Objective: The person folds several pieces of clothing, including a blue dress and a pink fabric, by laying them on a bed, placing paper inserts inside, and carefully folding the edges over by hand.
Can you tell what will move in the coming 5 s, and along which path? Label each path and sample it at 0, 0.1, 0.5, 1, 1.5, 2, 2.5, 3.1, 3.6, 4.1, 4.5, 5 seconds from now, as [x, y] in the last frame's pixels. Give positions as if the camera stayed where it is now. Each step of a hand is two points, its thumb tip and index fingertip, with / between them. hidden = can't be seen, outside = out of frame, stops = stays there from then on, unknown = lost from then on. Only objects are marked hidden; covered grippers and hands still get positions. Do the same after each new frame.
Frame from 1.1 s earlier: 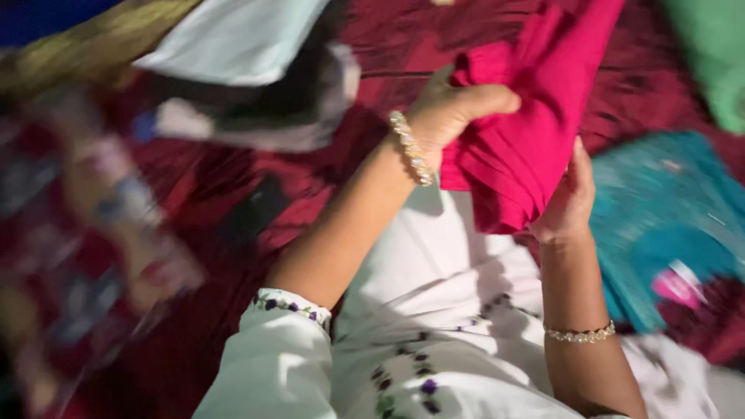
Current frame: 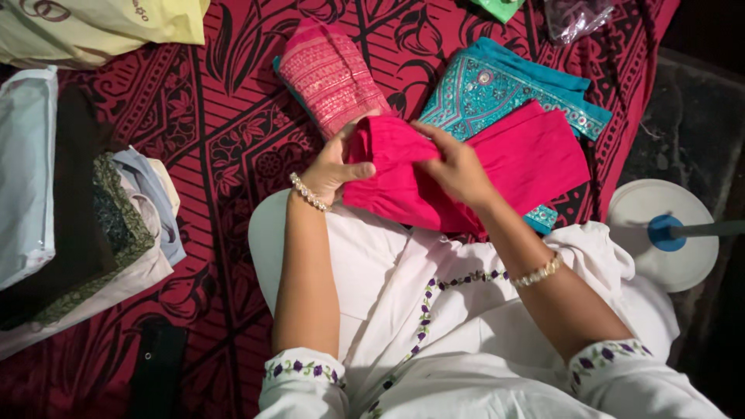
plain bright pink garment: [471, 169] [463, 177] [435, 179] [448, 157] [447, 156] [443, 154] [484, 137] [466, 145] [380, 141] [399, 138] [422, 139] [420, 141]
left hand: [372, 169]/[375, 118] [375, 169]/[373, 121] [316, 143]/[341, 142] [306, 119]/[311, 93] [347, 129]/[332, 116] [339, 123]/[336, 108] [238, 71]/[234, 49] [243, 77]/[228, 71] [270, 105]/[298, 121] [323, 122]/[322, 118] [348, 128]/[349, 122] [346, 125]/[337, 106]
right hand: [412, 165]/[416, 122] [411, 135]/[408, 120] [538, 135]/[559, 113] [597, 157]/[604, 155] [566, 161]/[584, 154] [590, 155]/[601, 156] outside [654, 38]/[650, 19] [469, 91]/[469, 77] [512, 144]/[514, 145] [565, 131]/[570, 129] [539, 135]/[546, 133]

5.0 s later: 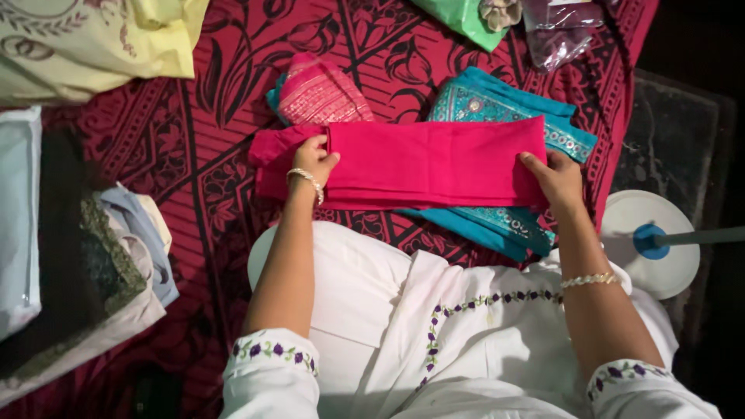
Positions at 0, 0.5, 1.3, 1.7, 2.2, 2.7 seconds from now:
plain bright pink garment: [413, 163] [510, 155] [471, 164] [457, 173] [489, 135] [698, 94]
left hand: [341, 151]/[331, 134] [413, 179]/[413, 141] [387, 153]/[393, 159] [405, 172]/[397, 163] [404, 164]/[401, 161] [391, 156]/[391, 151]
right hand: [528, 153]/[534, 151] [657, 121]/[663, 125] [407, 177]/[416, 154] [519, 146]/[546, 125] [538, 99]/[529, 94] outside

